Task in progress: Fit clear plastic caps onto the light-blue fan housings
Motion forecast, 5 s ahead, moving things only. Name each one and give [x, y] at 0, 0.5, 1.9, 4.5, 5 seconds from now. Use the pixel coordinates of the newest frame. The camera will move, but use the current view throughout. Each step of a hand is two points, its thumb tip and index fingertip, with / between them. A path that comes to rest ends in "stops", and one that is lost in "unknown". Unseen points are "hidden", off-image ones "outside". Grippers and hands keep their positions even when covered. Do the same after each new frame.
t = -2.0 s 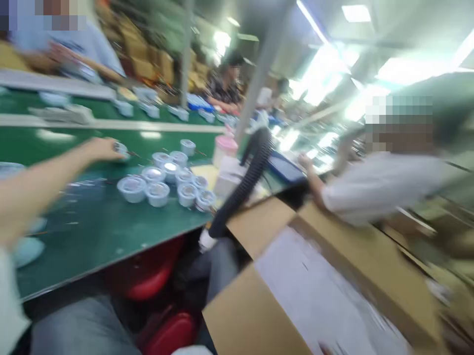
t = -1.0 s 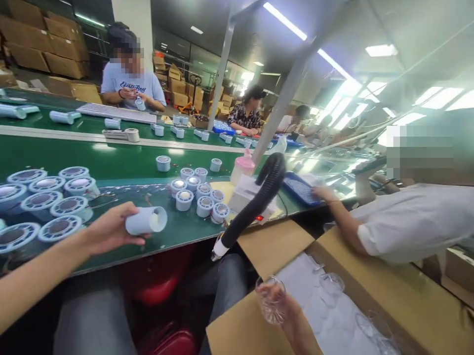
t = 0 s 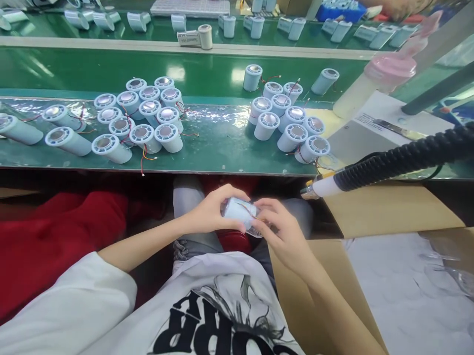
light-blue fan housing: [239, 212] [251, 222] [252, 230] hidden [226, 59]
clear plastic cap: [253, 220] [258, 224] [256, 231] hidden [227, 64]
light-blue fan housing: [266, 125] [266, 125] [266, 125] [266, 125] [253, 155]
left hand: [247, 229]/[249, 201] [250, 243]/[260, 206] [242, 255]/[263, 209] unknown
right hand: [254, 219]/[256, 231] [267, 224]/[267, 229] [266, 231]/[264, 219] unknown

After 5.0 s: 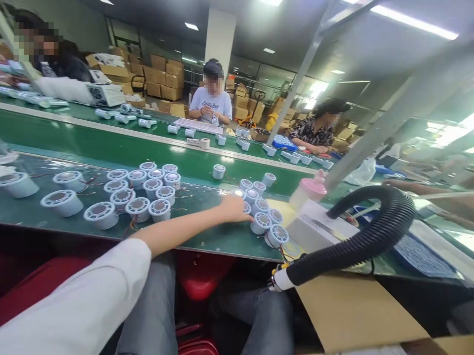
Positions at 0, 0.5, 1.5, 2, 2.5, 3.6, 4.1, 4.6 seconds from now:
light-blue fan housing: [235, 236] [219, 273] [227, 324] [228, 329] [228, 335] [231, 342] [240, 325] [253, 284]
clear plastic cap: hidden hidden [232, 327] [232, 331] [232, 337] [235, 343] [245, 332] [272, 306]

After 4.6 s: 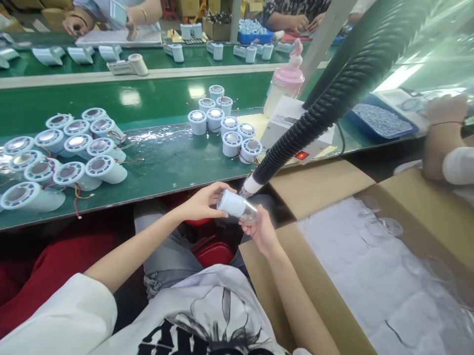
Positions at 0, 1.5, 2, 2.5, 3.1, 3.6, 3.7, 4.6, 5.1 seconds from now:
light-blue fan housing: [232, 203] outside outside stops
clear plastic cap: [247, 212] hidden hidden hidden [205, 226] [205, 233] [203, 230] [202, 241] [203, 242]
light-blue fan housing: [197, 121] [197, 121] [197, 121] [177, 144] [191, 222] [202, 231] [200, 227] [202, 240] [203, 241]
left hand: [228, 219]/[233, 193] outside [126, 97]/[126, 106] [181, 129]/[186, 139] [194, 233]/[197, 212] [200, 254]/[209, 214] [198, 248]/[206, 212] [191, 272]/[203, 217] [189, 273]/[202, 220]

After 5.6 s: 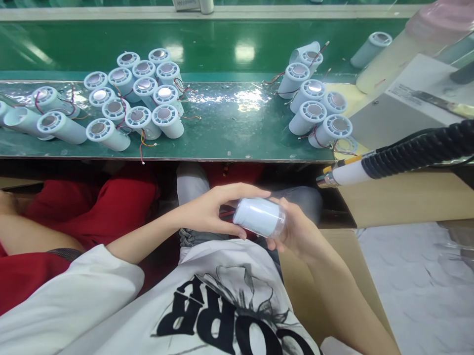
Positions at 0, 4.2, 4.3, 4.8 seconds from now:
clear plastic cap: [264, 218] hidden hidden [301, 24]
light-blue fan housing: [258, 216] hidden hidden [303, 20]
light-blue fan housing: [305, 53] outside hidden [222, 228]
clear plastic cap: hidden [422, 228] [372, 228] [259, 211]
left hand: [243, 243]/[271, 194] outside outside [229, 235]/[252, 160]
right hand: [272, 195]/[260, 211] [401, 198]/[378, 183] [387, 226]/[350, 207] [257, 224]/[240, 204]

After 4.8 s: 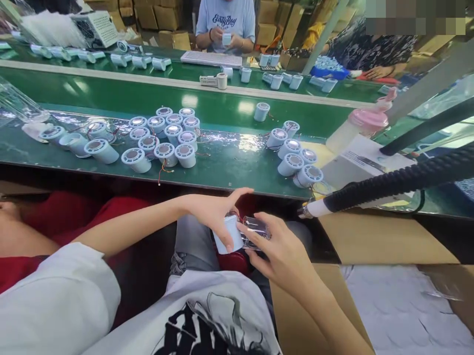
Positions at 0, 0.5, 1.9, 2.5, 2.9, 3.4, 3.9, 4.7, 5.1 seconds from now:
light-blue fan housing: [228, 235] [229, 241] [244, 229] [250, 230] [251, 237] [263, 227] [288, 219] [264, 246] [261, 245]
clear plastic cap: [255, 233] [252, 234] [256, 234] [257, 233] [258, 240] [269, 231] [292, 224] [270, 249] [267, 248]
left hand: [230, 251]/[251, 191] [227, 258]/[256, 196] [248, 250]/[255, 216] [248, 245]/[256, 215] [244, 262]/[262, 218] [258, 242]/[266, 208] [292, 219]/[292, 206] [255, 268]/[276, 228] [248, 270]/[273, 226]
right hand: [253, 244]/[240, 225] [250, 242]/[239, 231] [258, 224]/[259, 237] [259, 249]/[257, 228] [261, 259]/[263, 230] [268, 247]/[278, 229] [290, 233]/[298, 225] [273, 269]/[278, 241] [271, 265]/[274, 237]

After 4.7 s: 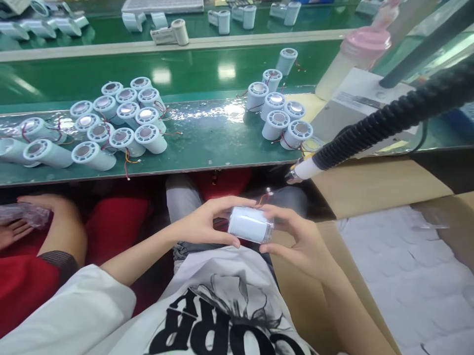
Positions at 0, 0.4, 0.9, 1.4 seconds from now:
left hand: [240, 249]/[259, 202] [233, 254]/[253, 203] [230, 254]/[252, 205] [229, 255]/[252, 207]
right hand: [260, 246]/[263, 216] [256, 243]/[257, 213] [258, 224]/[256, 216] [261, 207]/[245, 227]

